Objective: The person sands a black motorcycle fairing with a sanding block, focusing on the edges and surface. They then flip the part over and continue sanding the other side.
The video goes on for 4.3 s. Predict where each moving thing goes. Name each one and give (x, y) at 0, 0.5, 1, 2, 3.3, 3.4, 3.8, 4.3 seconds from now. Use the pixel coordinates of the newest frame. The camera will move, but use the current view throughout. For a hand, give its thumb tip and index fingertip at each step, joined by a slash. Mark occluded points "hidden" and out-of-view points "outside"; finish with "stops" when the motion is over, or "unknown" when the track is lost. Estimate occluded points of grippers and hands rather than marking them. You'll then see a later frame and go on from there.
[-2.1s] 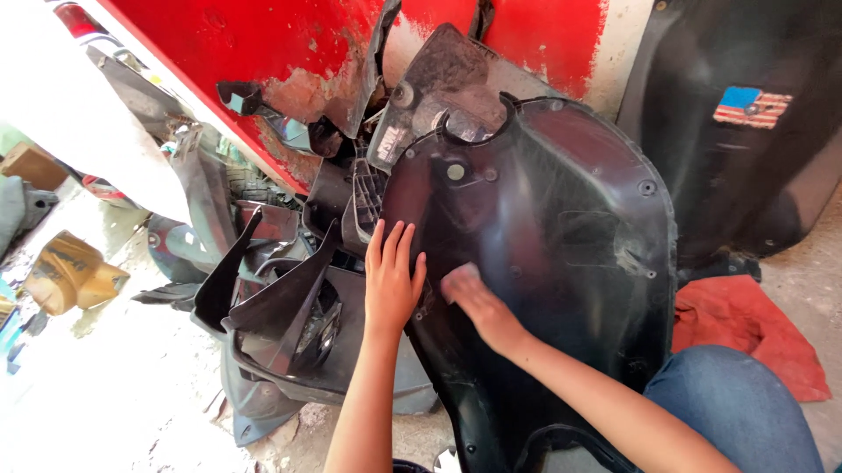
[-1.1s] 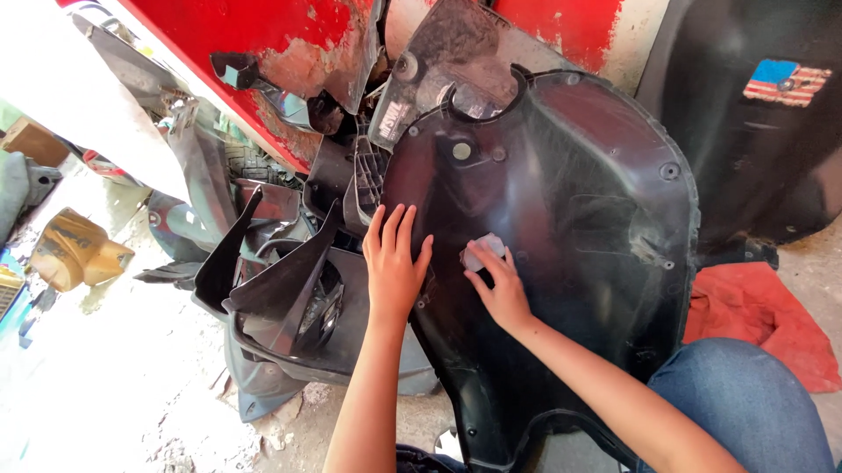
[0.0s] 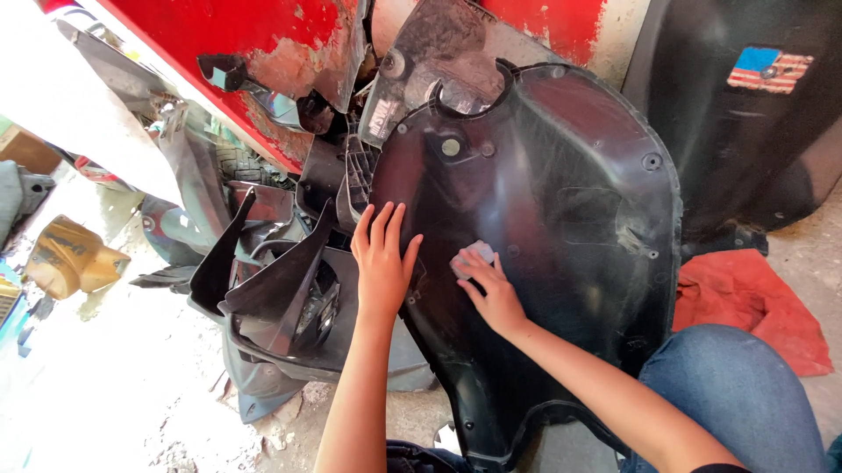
small gray sanding pad: (472, 260) (443, 273) (426, 271) (450, 286) (459, 312) (477, 289) (467, 289) (485, 257)
right hand: (454, 287)/(449, 270) (438, 292)/(435, 273) (430, 290)/(421, 271) (443, 312)/(440, 294) (453, 331)/(449, 311) (464, 314)/(459, 295) (458, 317)/(451, 298) (471, 283)/(465, 262)

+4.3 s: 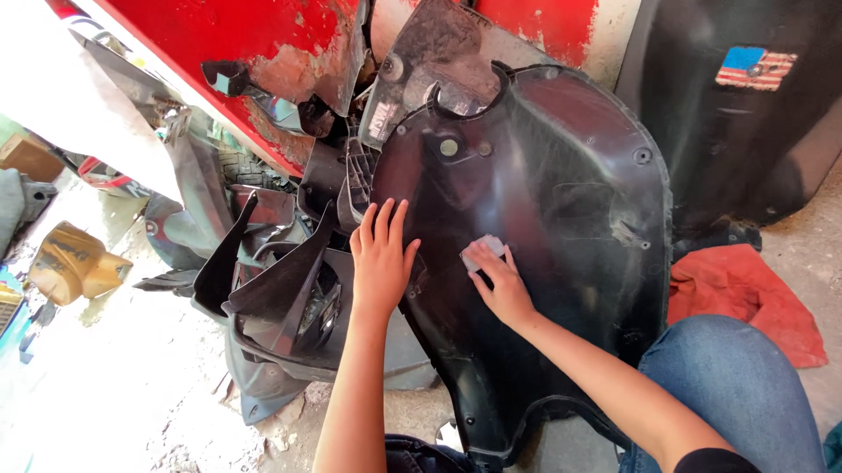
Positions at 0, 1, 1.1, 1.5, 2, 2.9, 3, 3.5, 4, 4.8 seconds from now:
small gray sanding pad: (482, 254) (481, 260) (473, 270) (495, 260) (508, 254) (501, 195) (487, 202) (477, 229) (505, 186) (483, 214)
right hand: (468, 279)/(462, 258) (479, 283)/(469, 261) (470, 296)/(458, 276) (492, 280)/(481, 260) (518, 277)/(493, 261) (486, 230)/(484, 201) (480, 226)/(480, 198) (475, 249)/(464, 224) (480, 220)/(472, 200) (487, 234)/(469, 212)

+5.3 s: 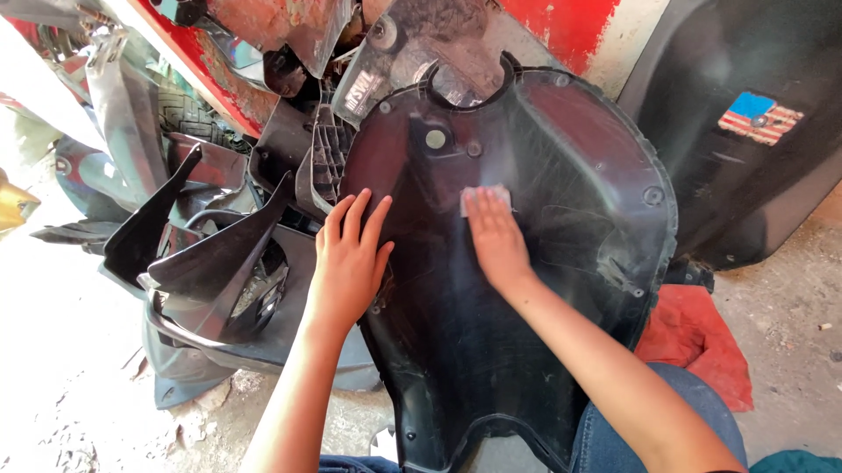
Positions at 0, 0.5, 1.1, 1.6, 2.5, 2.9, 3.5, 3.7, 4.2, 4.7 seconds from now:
small gray sanding pad: (483, 201) (452, 224) (470, 207) (461, 225) (495, 234) (489, 248) (460, 304) (482, 246) (448, 297) (437, 314)
right hand: (479, 232)/(467, 197) (470, 241)/(456, 209) (471, 231)/(464, 201) (456, 249)/(456, 226) (483, 270)/(478, 257) (481, 287)/(474, 271) (465, 318)/(456, 311) (473, 282)/(468, 267) (451, 314)/(449, 306) (439, 343)/(435, 333)

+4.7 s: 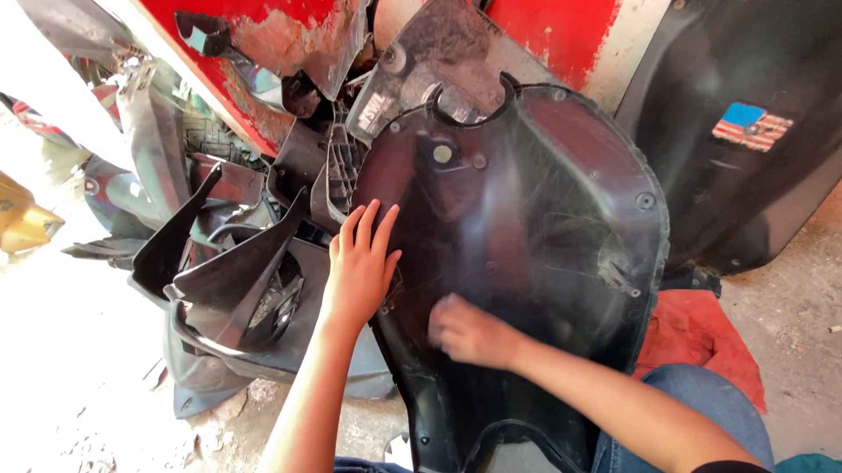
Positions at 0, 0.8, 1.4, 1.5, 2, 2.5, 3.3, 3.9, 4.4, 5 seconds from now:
small gray sanding pad: (445, 315) (416, 329) (433, 285) (413, 317) (417, 318) (437, 290) (443, 286) (459, 312) (471, 310) (450, 294)
left hand: (397, 253)/(392, 206) (396, 252)/(392, 206) (396, 253)/(393, 207) (395, 254)/(391, 208) (395, 254)/(390, 208) (395, 255)/(391, 208) (394, 255)/(403, 222) (395, 325)/(393, 283) (440, 327)/(444, 272) (414, 284)/(422, 239)
right hand: (447, 344)/(443, 334) (422, 347)/(426, 336) (420, 323)/(422, 312) (412, 339)/(413, 326) (419, 340)/(421, 330) (427, 326)/(430, 320) (447, 312)/(434, 302) (448, 323)/(457, 305) (455, 330)/(465, 310) (440, 310)/(445, 290)

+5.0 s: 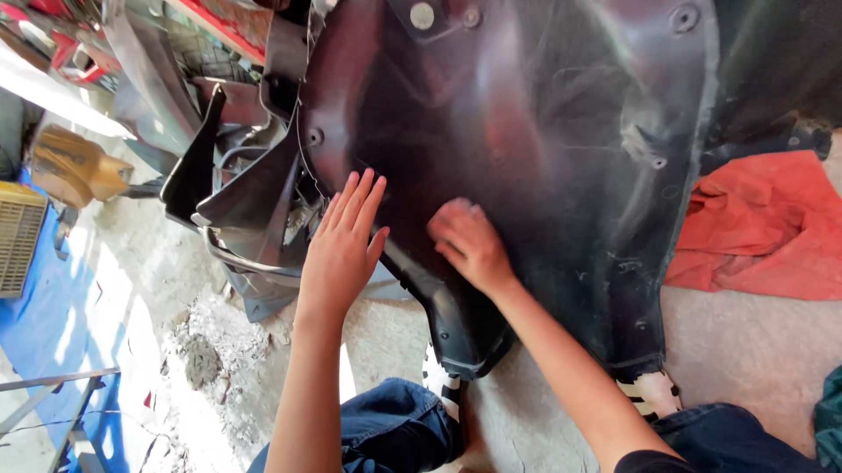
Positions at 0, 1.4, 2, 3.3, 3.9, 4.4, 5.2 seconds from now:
small gray sanding pad: (450, 219) (436, 239) (469, 203) (471, 200) (454, 220) (482, 181) (475, 176)
left hand: (385, 228)/(379, 177) (378, 226)/(375, 191) (386, 222)/(384, 187) (389, 213)/(354, 203) (426, 245)/(425, 219) (425, 245)/(425, 222) (414, 243)/(406, 212)
right hand: (442, 239)/(442, 217) (429, 256)/(429, 236) (441, 231)/(443, 212) (449, 232)/(447, 210) (449, 238)/(444, 218) (456, 213)/(452, 193) (443, 209)/(438, 189)

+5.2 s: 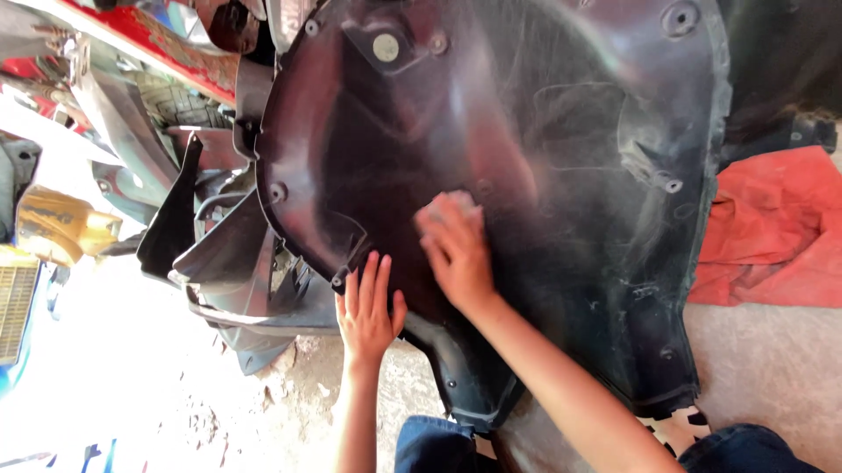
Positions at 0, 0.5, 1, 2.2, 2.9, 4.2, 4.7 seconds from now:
small gray sanding pad: (449, 214) (403, 244) (463, 237) (461, 301) (467, 326) (475, 322) (483, 327)
left hand: (394, 288)/(382, 257) (385, 293)/(381, 268) (408, 295)/(399, 268) (420, 293)/(411, 272) (421, 294)/(415, 272) (432, 292)/(413, 266) (435, 294)/(413, 266)
right hand: (419, 252)/(411, 232) (404, 265)/(396, 245) (438, 274)/(433, 252) (453, 321)/(450, 301) (463, 339)/(459, 319) (465, 346)/(462, 325) (474, 345)/(474, 321)

